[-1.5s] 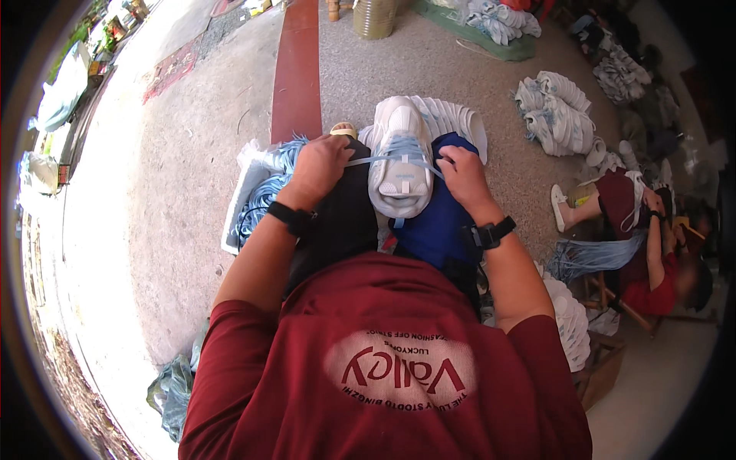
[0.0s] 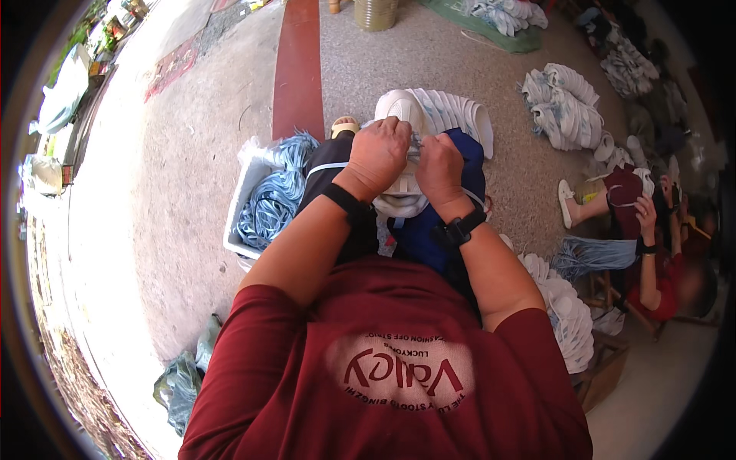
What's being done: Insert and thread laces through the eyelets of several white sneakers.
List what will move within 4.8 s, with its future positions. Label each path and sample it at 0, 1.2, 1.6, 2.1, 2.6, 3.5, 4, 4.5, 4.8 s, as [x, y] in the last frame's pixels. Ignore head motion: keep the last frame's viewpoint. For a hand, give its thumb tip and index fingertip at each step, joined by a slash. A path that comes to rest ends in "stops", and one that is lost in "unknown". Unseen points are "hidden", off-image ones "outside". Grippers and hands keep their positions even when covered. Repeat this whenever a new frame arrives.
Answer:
left hand: [399, 141]/[400, 135] [389, 132]/[385, 150] [389, 140]/[390, 148] [356, 144]/[349, 142] [332, 179]/[328, 181] [357, 185]/[354, 179] [363, 176]/[361, 173] [394, 152]/[387, 154] [391, 157]/[383, 158]
right hand: [423, 149]/[425, 147] [428, 150]/[426, 147] [430, 142]/[431, 150] [447, 155]/[453, 149] [459, 161]/[458, 156] [433, 152]/[434, 148] [421, 161]/[423, 158] [433, 141]/[431, 142] [421, 151]/[427, 154]

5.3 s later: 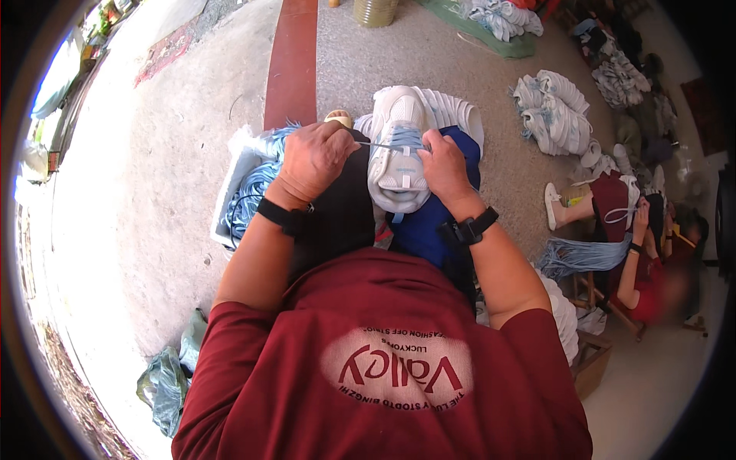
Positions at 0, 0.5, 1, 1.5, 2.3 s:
left hand: [357, 144]/[346, 144] [385, 171]/[386, 162] [384, 159]/[395, 145] [391, 146]/[388, 146] [354, 147]/[351, 146]
right hand: [419, 150]/[427, 143] [419, 155]/[431, 155] [417, 156]/[426, 156] [419, 148]/[424, 143] [433, 169]/[425, 159]

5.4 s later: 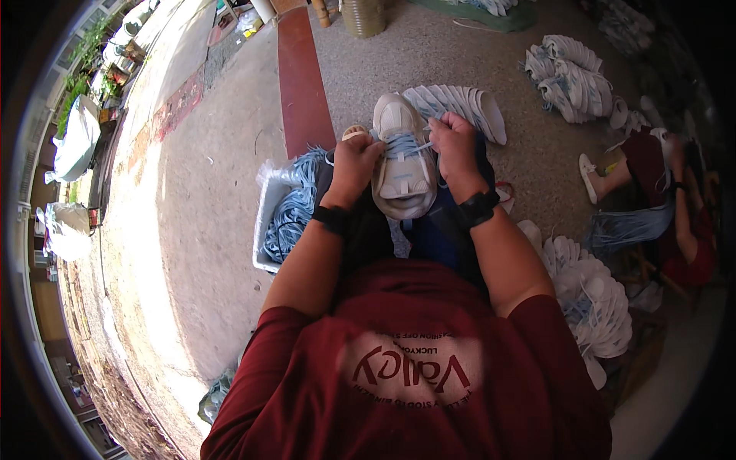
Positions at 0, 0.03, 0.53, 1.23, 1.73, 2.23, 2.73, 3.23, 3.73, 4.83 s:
left hand: [380, 146]/[378, 153] [380, 146]/[379, 154] [356, 148]/[354, 152] [352, 152]/[351, 159] [359, 156]/[358, 161] [411, 163]/[409, 159] [363, 179]/[360, 180] [375, 154]/[376, 159] [383, 158]/[377, 162] [380, 165]/[376, 165]
right hand: [428, 120]/[434, 130] [428, 120]/[434, 130] [458, 132]/[464, 136] [422, 146]/[427, 154] [420, 148]/[430, 153] [424, 159]/[425, 162] [419, 159]/[422, 156] [395, 166]/[393, 161] [403, 165]/[395, 158] [404, 164]/[407, 166]

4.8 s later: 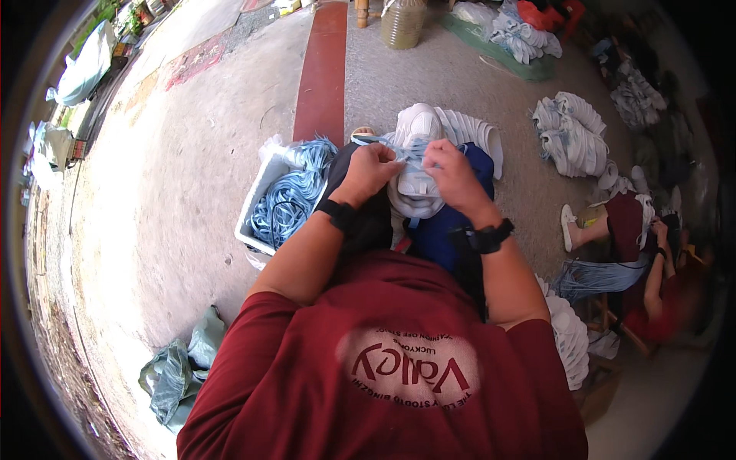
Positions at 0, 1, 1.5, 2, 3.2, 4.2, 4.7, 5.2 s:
left hand: [399, 164]/[394, 164] [292, 178]/[295, 175] [402, 167]/[396, 167] [401, 148]/[399, 147] [368, 154]/[364, 150] [271, 185]/[273, 186] [270, 223]/[268, 224] [380, 179]/[378, 182]
right hand: [428, 168]/[429, 171] [506, 210]/[505, 205] [439, 160]/[442, 164] [442, 157]/[442, 158] [479, 169]/[486, 168] [531, 230]/[530, 231] [520, 269]/[520, 271] [444, 178]/[449, 181]

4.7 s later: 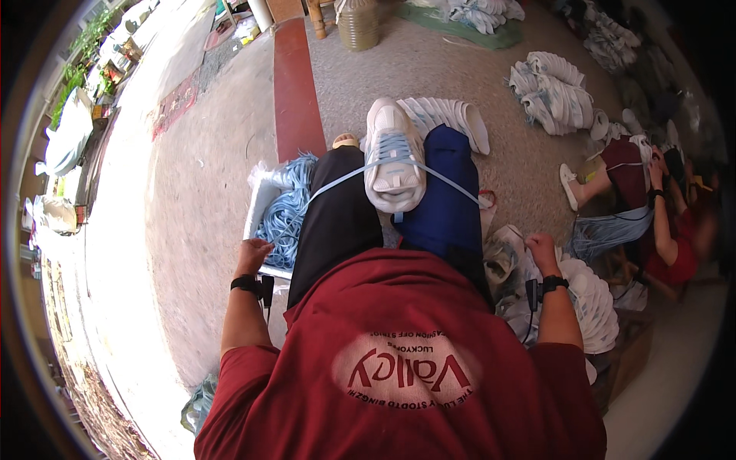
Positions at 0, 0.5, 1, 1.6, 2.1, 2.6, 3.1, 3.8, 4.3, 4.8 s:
left hand: [272, 245]/[270, 247] [356, 182]/[356, 184] [365, 164]/[363, 165] [405, 161]/[410, 156] [366, 179]/[361, 175] [364, 154]/[362, 152] [375, 161]/[372, 161] [377, 167]/[376, 165] [388, 152]/[383, 155] [312, 173]/[306, 177]
right hand: [526, 240]/[527, 242] [422, 166]/[428, 168] [411, 154]/[417, 155] [408, 164]/[414, 165] [413, 162]/[416, 165] [389, 167]/[387, 164] [394, 166]/[386, 159] [385, 169]/[385, 168] [435, 165]/[437, 174] [506, 170]/[505, 178]

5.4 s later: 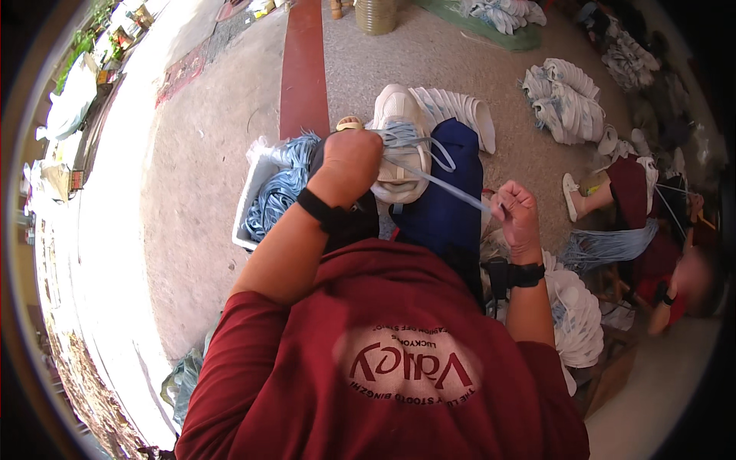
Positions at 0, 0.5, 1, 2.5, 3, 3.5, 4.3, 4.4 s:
left hand: [365, 156]/[365, 156] [288, 171]/[292, 173] [273, 184]/[271, 182] [416, 156]/[414, 154] [427, 165]/[425, 162] [382, 174]/[380, 172] [376, 147]/[375, 149] [377, 147]/[375, 148]
right hand: [504, 189]/[503, 201] [490, 203]/[492, 199] [535, 171]/[536, 173] [425, 155]/[434, 157] [429, 152]/[434, 158] [428, 154]/[432, 156] [399, 168]/[396, 153] [401, 169]/[398, 153]

